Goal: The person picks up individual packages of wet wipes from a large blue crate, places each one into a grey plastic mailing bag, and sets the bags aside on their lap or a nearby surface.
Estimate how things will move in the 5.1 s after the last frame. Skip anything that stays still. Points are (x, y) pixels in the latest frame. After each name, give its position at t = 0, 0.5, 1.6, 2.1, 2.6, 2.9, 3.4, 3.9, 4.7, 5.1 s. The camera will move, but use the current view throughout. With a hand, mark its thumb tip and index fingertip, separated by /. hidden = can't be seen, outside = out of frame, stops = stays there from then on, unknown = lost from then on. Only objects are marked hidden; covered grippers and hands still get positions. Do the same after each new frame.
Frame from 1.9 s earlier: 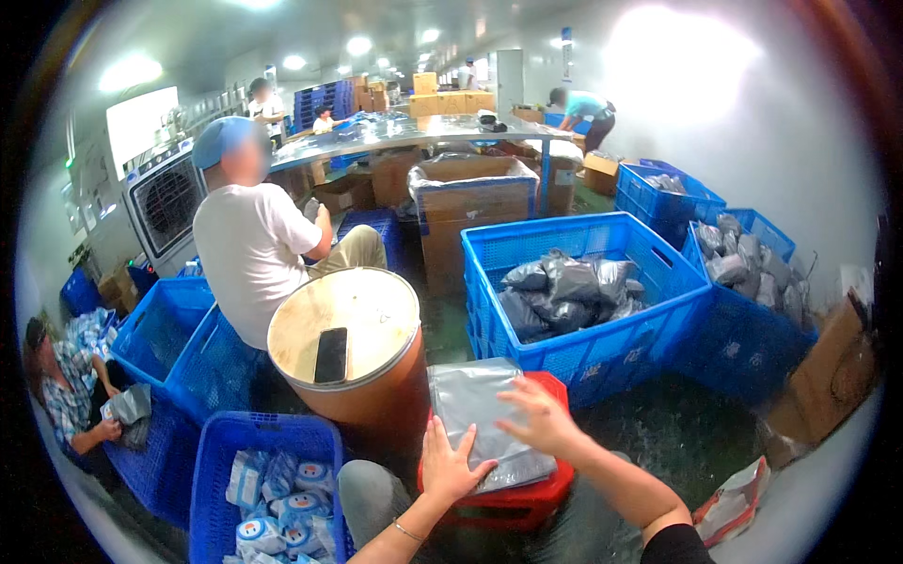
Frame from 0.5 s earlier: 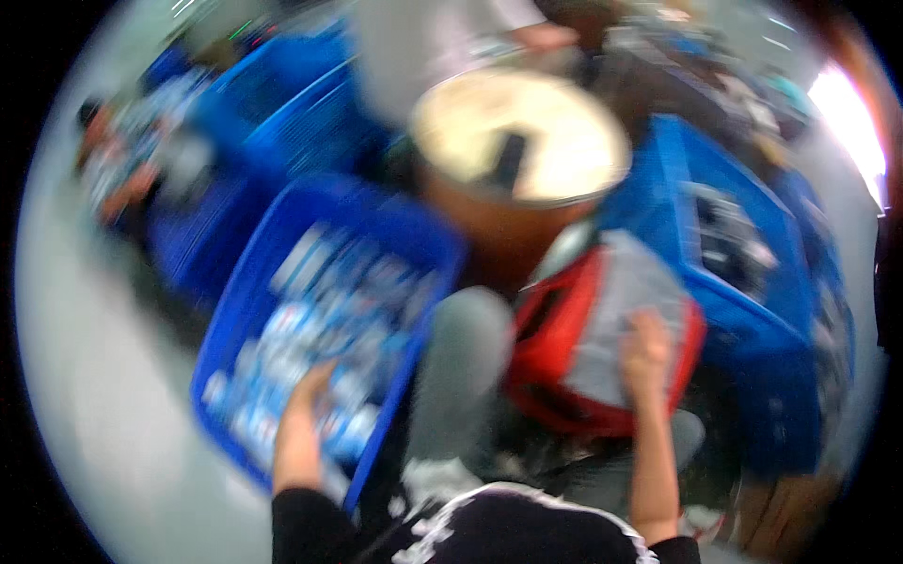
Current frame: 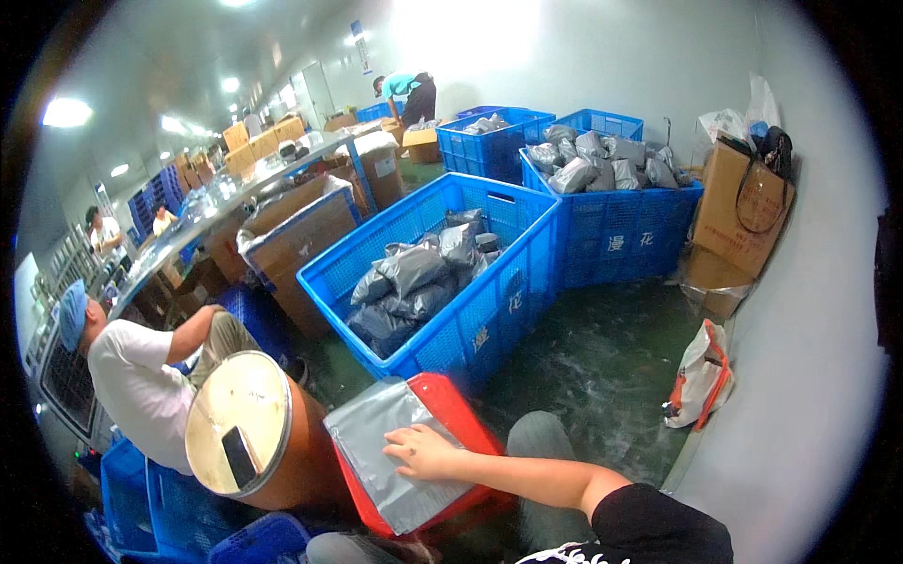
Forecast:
blue and white wet wipes pack: hidden outside (470, 426) (440, 473) (464, 474) (447, 488) (439, 480) hidden hidden hidden
grey plastic mailing bag: (395, 451) (395, 451) (370, 454) (360, 451) (374, 453) (375, 450) (374, 448) (392, 460) (411, 467) (410, 470)
left hand: outside outside (432, 484)/(421, 478) (396, 481)/(392, 479) (441, 503)/(437, 496) (423, 491)/(409, 475) (444, 499)/(444, 488) (477, 520)/(487, 506) (432, 540)/(446, 538) (441, 542)/(449, 539)
right hand: (401, 471)/(388, 451) (359, 499)/(335, 475) (495, 455)/(469, 385) (476, 488)/(429, 462) (461, 493)/(421, 448) (437, 498)/(412, 437) (472, 502)/(428, 436) (442, 458)/(430, 420) (444, 550)/(436, 539) (459, 541)/(456, 531)

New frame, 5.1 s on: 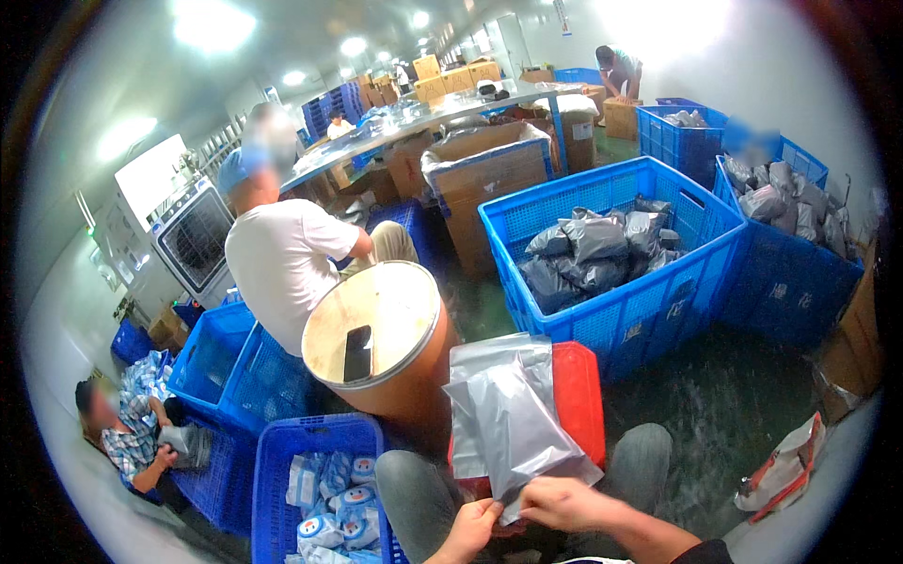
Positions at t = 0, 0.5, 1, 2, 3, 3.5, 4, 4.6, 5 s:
grey plastic mailing bag: (519, 430) (517, 441) (503, 417) (573, 191) hidden hidden hidden hidden hidden
blue and white wet wipes pack: hidden hidden hidden hidden hidden hidden (352, 429) (676, 456) (700, 438)
left hand: (504, 508)/(511, 509) (474, 496)/(480, 478) (478, 461)/(480, 464) (496, 436)/(471, 404) (307, 522)/(284, 526) (309, 555)/(306, 552) (280, 428)/(293, 417) (524, 431)/(523, 388) (527, 429)/(507, 394)
right hand: (523, 515)/(526, 505) (685, 396)/(685, 357) (558, 422)/(563, 430) (586, 287)/(610, 228) (539, 391)/(540, 360) (509, 428)/(520, 390) (466, 433)/(436, 416) (678, 455)/(639, 442) (717, 444)/(689, 422)

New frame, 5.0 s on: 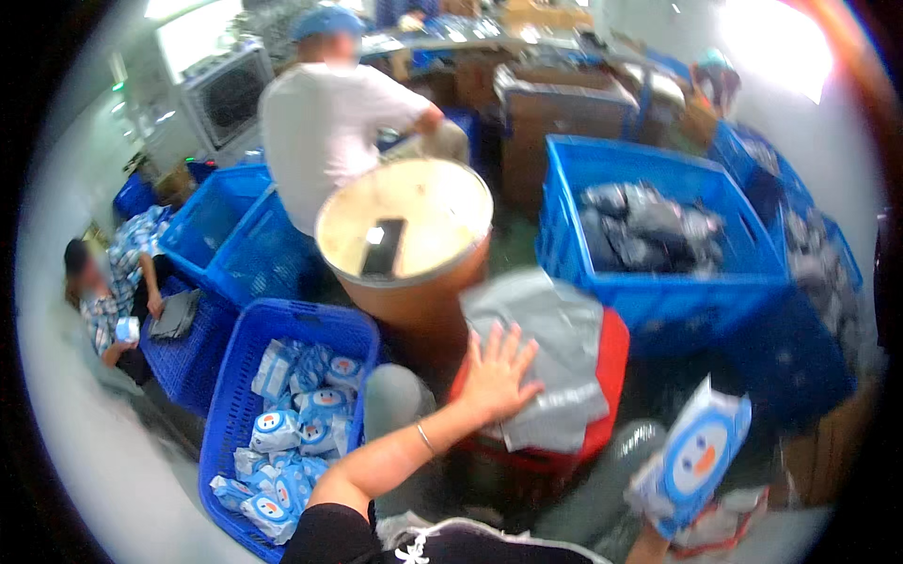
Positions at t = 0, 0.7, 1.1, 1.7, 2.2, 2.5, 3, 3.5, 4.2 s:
blue and white wet wipes pack: (694, 458) (575, 400) (556, 396) (574, 418) (571, 434) (557, 421) hidden hidden hidden
grey plastic mailing bag: (536, 350) (516, 326) (526, 329) (527, 311) (535, 341) (545, 343) (542, 370) (544, 360) (543, 373)
left hand: (537, 383)/(530, 338) (524, 369)/(521, 361) (498, 374)/(497, 369) (519, 410)/(511, 381) (545, 440)/(553, 433) (553, 446)/(562, 432) (515, 437)/(520, 442) (504, 429)/(514, 441) (490, 440)/(494, 434)
right hand: (709, 472)/(688, 438) (585, 447)/(592, 392) (553, 433)/(565, 379) (552, 430)/(586, 379) (571, 469)/(597, 388) (576, 427)/(603, 385) (595, 431)/(606, 421) (509, 453)/(516, 441) (756, 442)/(784, 426)

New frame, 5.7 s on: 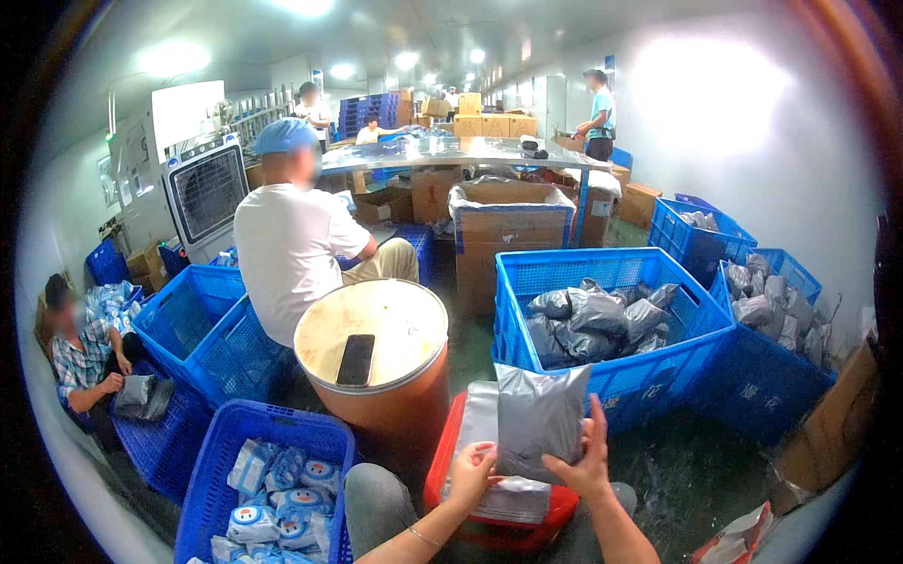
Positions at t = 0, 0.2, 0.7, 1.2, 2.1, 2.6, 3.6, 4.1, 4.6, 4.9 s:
grey plastic mailing bag: (539, 420) (546, 432) (650, 257) hidden hidden hidden hidden hidden hidden hidden
blue and white wet wipes pack: hidden hidden hidden hidden hidden (271, 464) (632, 490) (626, 490) (618, 486) (620, 487)
left hand: (499, 456)/(498, 448) (516, 464)/(522, 460) (521, 507)/(522, 468) (501, 509)/(510, 469) (297, 504)/(277, 515) (276, 478)/(243, 445) (499, 496)/(499, 457) stops
right hand: (540, 461)/(586, 398) (568, 483)/(642, 410) (641, 330)/(669, 306) (523, 464)/(525, 439) (516, 474)/(527, 447) (517, 455)/(525, 421) (671, 473)/(615, 466) (668, 479)/(611, 470) (662, 472)/(605, 466) (662, 474)/(604, 467)

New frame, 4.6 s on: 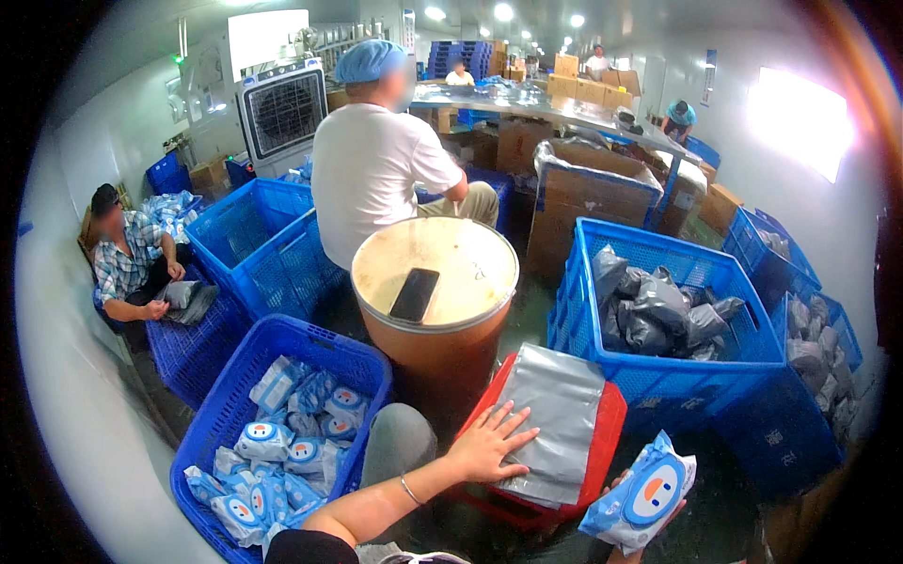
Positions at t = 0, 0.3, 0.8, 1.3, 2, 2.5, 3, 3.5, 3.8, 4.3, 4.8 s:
blue and white wet wipes pack: (642, 496) (643, 499) (648, 499) (645, 500) (646, 502) (648, 502) (627, 474) (633, 443) (666, 485) (612, 453) (555, 457)
grey plastic mailing bag: (550, 423) (550, 423) (550, 423) (550, 423) (550, 423) (550, 423) (550, 423) (536, 418) (525, 403) (520, 393) (526, 381)
left hand: (527, 470)/(538, 429) (525, 470)/(536, 429) (528, 472)/(539, 430) (528, 473)/(540, 432) (528, 472)/(540, 431) (528, 473)/(539, 430) (526, 474)/(538, 432) (533, 472)/(528, 429) (536, 448)/(515, 412) (520, 439)/(519, 433) (528, 416)/(527, 411)
right hand: (687, 497)/(637, 471) (686, 498)/(637, 472) (688, 501)/(644, 474) (687, 502)/(642, 475) (690, 506)/(639, 477) (687, 505)/(638, 478) (675, 472)/(649, 447) (673, 444)/(648, 421) (705, 493)/(690, 469) (612, 477)/(632, 426) (544, 486)/(552, 437)

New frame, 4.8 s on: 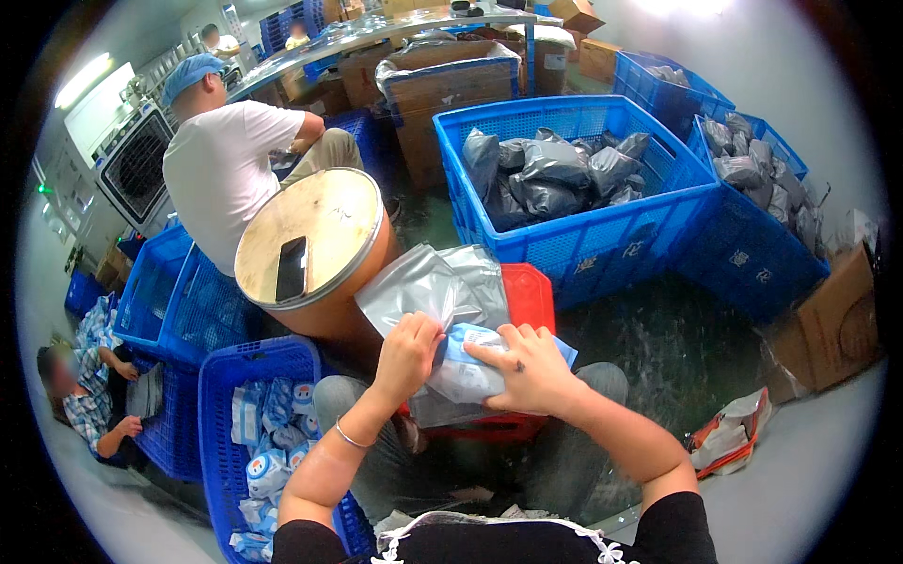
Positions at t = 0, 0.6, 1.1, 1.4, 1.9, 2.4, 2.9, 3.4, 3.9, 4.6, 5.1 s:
blue and white wet wipes pack: (487, 364) (490, 366) (497, 379) (499, 384) (503, 388) (503, 388) (508, 407) hidden hidden hidden hidden
grey plastic mailing bag: (420, 299) (409, 295) (454, 260) (451, 257) (459, 267) (451, 323) (468, 325) (463, 327) (455, 327) (459, 334) (461, 341)
left hand: (439, 333)/(434, 330) (475, 357)/(472, 351) (453, 368)/(449, 344) (460, 379)/(460, 359) (461, 378)/(458, 376) (487, 411)/(492, 405) (489, 427)/(491, 423) (467, 400)/(482, 415) (435, 402)/(438, 406) (432, 409)/(433, 414) (418, 401)/(421, 371)
right hand: (491, 398)/(472, 345) (478, 385)/(486, 306) (478, 384)/(503, 312) (480, 386)/(508, 318) (488, 377)/(521, 323) (489, 376)/(522, 316) (524, 417)/(526, 350) (515, 372)/(524, 348) (434, 412)/(436, 403) (566, 423)/(569, 417) (623, 349)/(646, 310)

